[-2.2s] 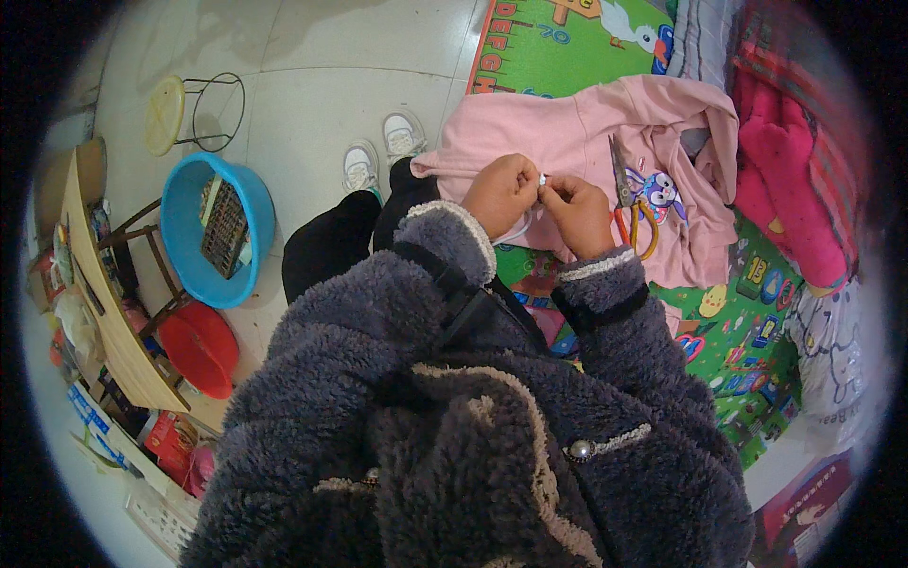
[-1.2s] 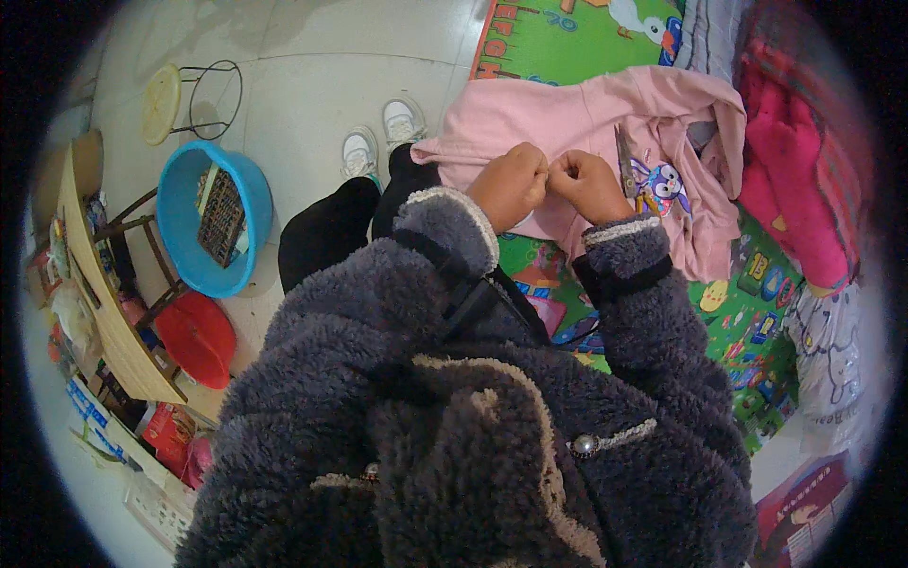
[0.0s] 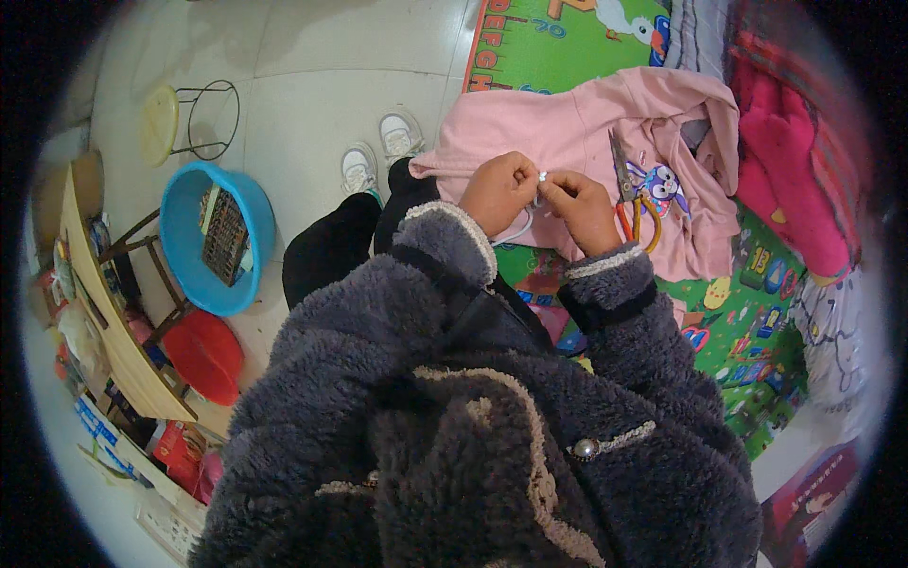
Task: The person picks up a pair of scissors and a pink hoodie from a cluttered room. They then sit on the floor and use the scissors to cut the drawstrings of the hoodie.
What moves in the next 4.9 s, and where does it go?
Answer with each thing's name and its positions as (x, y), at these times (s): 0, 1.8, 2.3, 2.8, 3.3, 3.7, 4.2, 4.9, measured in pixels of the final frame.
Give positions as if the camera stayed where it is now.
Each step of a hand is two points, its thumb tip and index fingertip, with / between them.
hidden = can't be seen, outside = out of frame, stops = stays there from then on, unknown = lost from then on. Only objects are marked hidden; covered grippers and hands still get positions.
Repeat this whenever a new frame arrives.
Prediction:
left hand: (535, 181)/(530, 179) (544, 183)/(550, 172) (540, 181)/(538, 174) stops
right hand: (544, 186)/(540, 185) (562, 184)/(563, 174) (566, 184)/(571, 175) (553, 184)/(556, 181) (550, 180)/(553, 181) (550, 179)/(551, 186) (548, 180)/(547, 189) (549, 177)/(555, 187)

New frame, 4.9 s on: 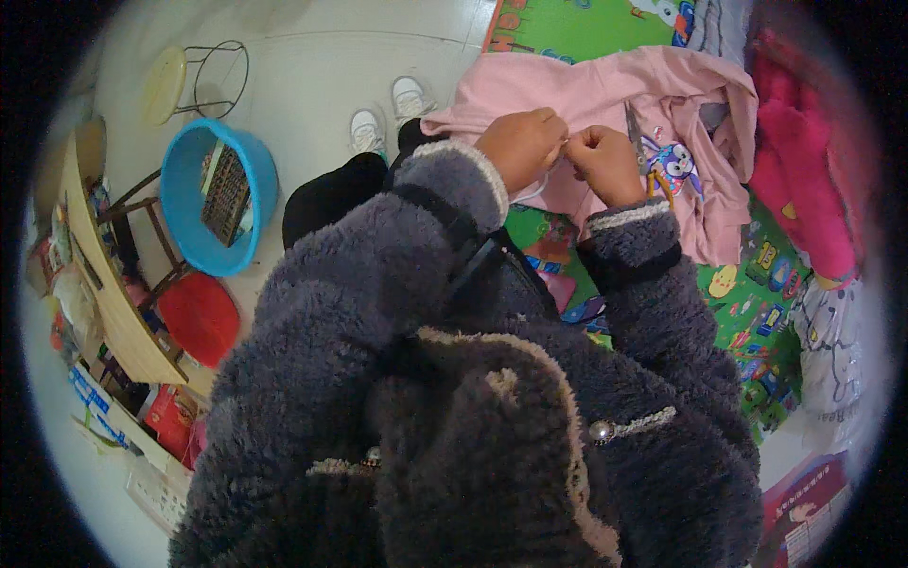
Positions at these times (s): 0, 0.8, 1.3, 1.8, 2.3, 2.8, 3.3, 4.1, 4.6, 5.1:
left hand: (558, 145)/(555, 140) (555, 134)/(550, 131) (553, 146)/(555, 135) (553, 145)/(552, 132) (547, 138)/(543, 132) (551, 148)/(549, 140) (555, 136)/(551, 127) (549, 141)/(552, 127) (513, 90)/(515, 85) (532, 123)/(536, 117)
right hand: (566, 142)/(571, 153) (572, 136)/(566, 148) (571, 134)/(569, 150) (568, 130)/(569, 148) (564, 134)/(562, 152) (558, 148)/(562, 157) (572, 135)/(570, 153) (568, 134)/(569, 153) (571, 133)/(571, 150) (596, 125)/(587, 121)

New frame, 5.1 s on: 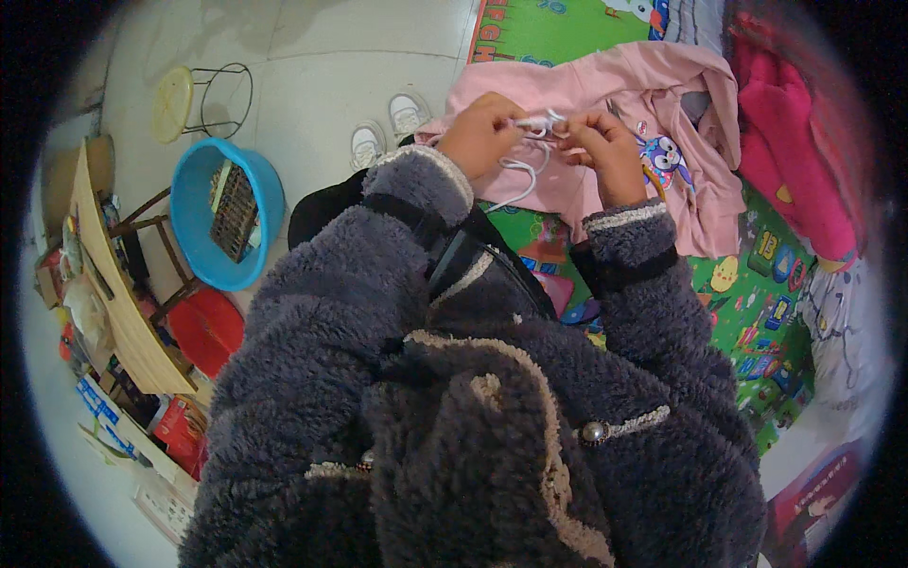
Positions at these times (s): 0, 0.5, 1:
white drawstring cord: (545, 129) (506, 109) (459, 105)
left hand: (516, 127)/(520, 121) (372, 43)/(399, 35) (300, 86)/(322, 81)
right hand: (576, 123)/(568, 121) (557, 168)/(557, 146) (530, 124)/(534, 106)

